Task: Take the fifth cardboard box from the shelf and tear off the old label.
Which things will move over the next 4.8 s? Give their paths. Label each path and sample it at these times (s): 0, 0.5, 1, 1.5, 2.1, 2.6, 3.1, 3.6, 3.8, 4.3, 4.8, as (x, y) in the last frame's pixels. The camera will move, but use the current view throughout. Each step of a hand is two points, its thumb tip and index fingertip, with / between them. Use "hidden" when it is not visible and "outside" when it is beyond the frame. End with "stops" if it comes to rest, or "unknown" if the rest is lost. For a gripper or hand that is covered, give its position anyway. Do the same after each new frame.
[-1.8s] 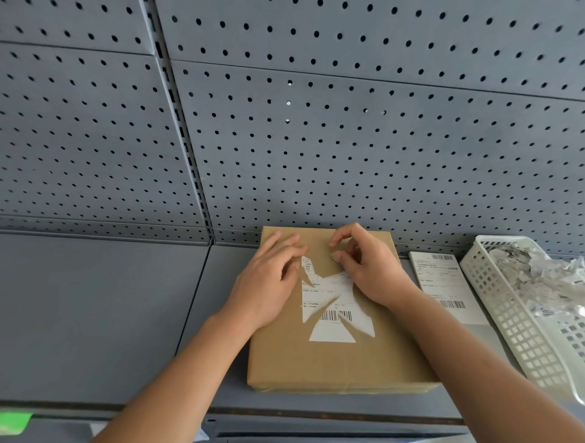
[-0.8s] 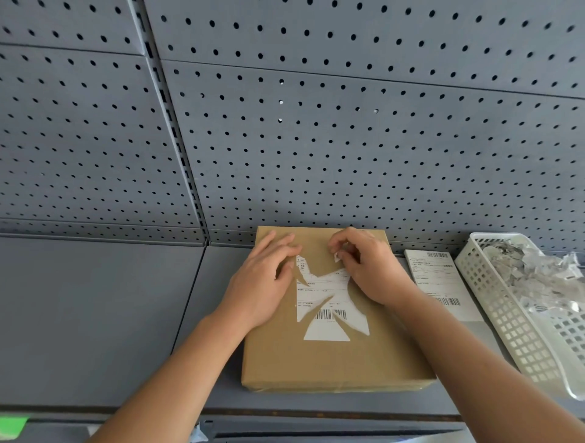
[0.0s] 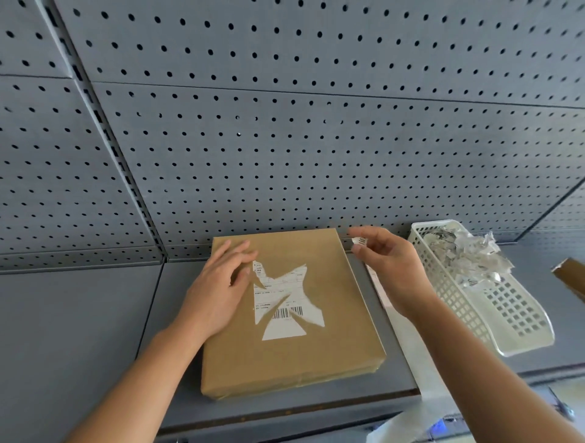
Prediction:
tiny white label scrap: (359, 241) (442, 262) (501, 252) (479, 262) hidden hidden hidden hidden hidden hidden hidden
right hand: (353, 247)/(349, 233) (452, 260)/(450, 257) (508, 251)/(501, 245) (492, 267)/(479, 261) (474, 241)/(464, 234) (395, 230)/(385, 224) (302, 248)/(291, 250) (269, 254)/(259, 258) (271, 255)/(260, 259) (268, 255)/(261, 257) (266, 270)/(256, 264)

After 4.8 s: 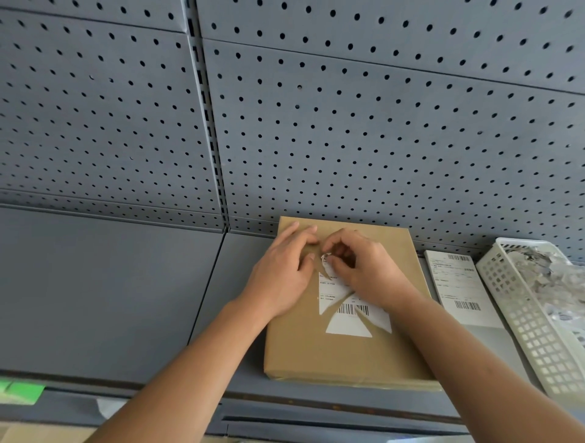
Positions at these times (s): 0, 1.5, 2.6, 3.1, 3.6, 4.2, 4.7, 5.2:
narrow white label scrap: (326, 263) (376, 263) (432, 256) (503, 279) outside outside outside hidden
right hand: (332, 260)/(324, 252) (390, 252)/(392, 256) (422, 274)/(423, 240) (506, 276)/(507, 278) outside outside outside outside

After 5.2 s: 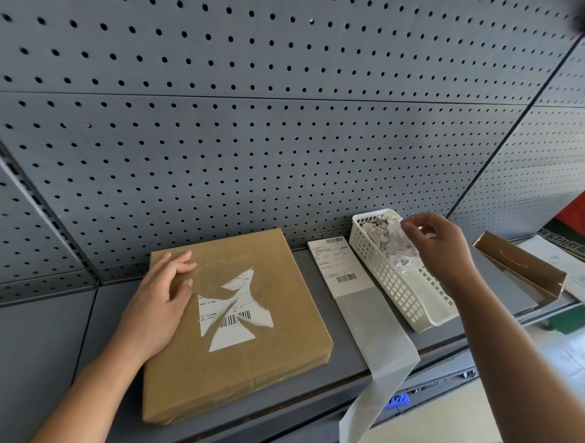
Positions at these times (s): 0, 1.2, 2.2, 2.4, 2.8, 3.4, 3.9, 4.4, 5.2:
large white label scrap: hidden hidden hidden hidden (240, 281) (235, 284) (260, 276) (251, 287) (252, 290)
right hand: (405, 223)/(404, 224) (266, 262)/(255, 263) (264, 264)/(254, 263) (255, 273)/(251, 265) (257, 266)/(250, 265) (254, 275)/(243, 275) (271, 264)/(265, 262) (247, 288)/(232, 272) (250, 291)/(231, 275)

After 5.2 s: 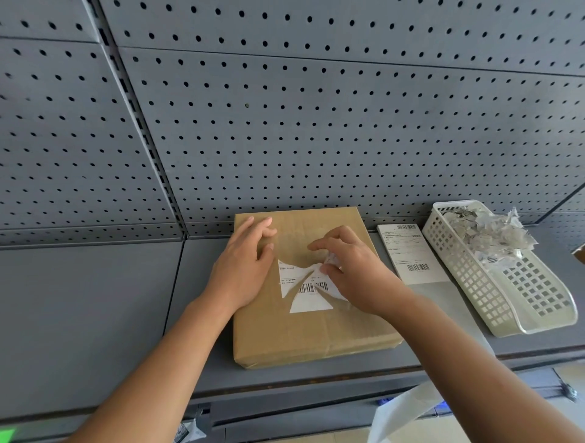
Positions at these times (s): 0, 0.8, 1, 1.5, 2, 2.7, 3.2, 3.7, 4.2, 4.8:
large white label scrap: (330, 263) (338, 290) (338, 289) (357, 271) (359, 254) (394, 238) (375, 235) (386, 235) (410, 235) (453, 236)
right hand: (328, 263)/(311, 246) (343, 279)/(336, 282) (342, 276)/(335, 279) (354, 253)/(349, 249) (360, 250)/(357, 244) (387, 234)/(380, 225) (382, 233)/(369, 234) (383, 230)/(379, 225) (400, 234)/(394, 237) (449, 226)/(451, 227)

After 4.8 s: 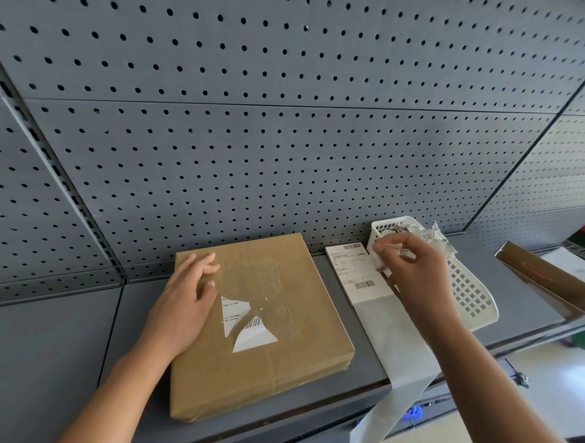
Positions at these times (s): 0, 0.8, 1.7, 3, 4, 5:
large white label scrap: (381, 256) (453, 247) (432, 261) hidden hidden hidden
triangular barcode label scrap: (254, 336) (254, 336) (254, 336) (254, 336) (252, 343) (390, 260)
right hand: (377, 246)/(378, 247) (443, 241)/(441, 235) (426, 259)/(422, 258) (325, 251)/(316, 245) (264, 337)/(255, 340) (387, 270)/(382, 243)

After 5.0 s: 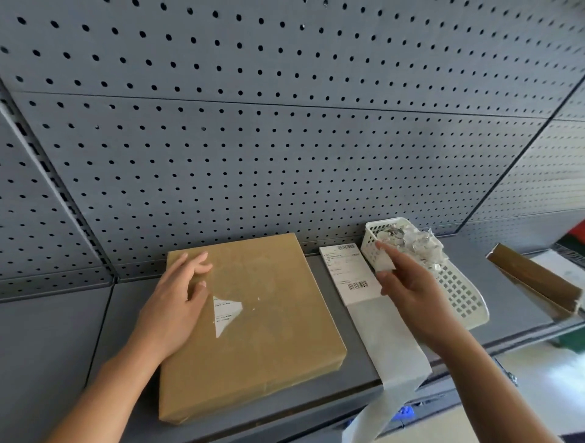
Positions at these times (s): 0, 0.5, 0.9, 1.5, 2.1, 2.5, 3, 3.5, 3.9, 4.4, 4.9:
triangular barcode label scrap: (384, 261) (427, 261) (429, 250) (433, 242) hidden hidden hidden hidden hidden hidden hidden
right hand: (381, 271)/(375, 244) (426, 256)/(428, 275) (428, 250)/(433, 249) (438, 247)/(435, 238) (442, 253)/(436, 249) (436, 243)/(428, 237) (367, 238)/(357, 233) (292, 256)/(281, 251) (266, 290)/(244, 294) (233, 293)/(214, 296) (236, 292)/(218, 296)

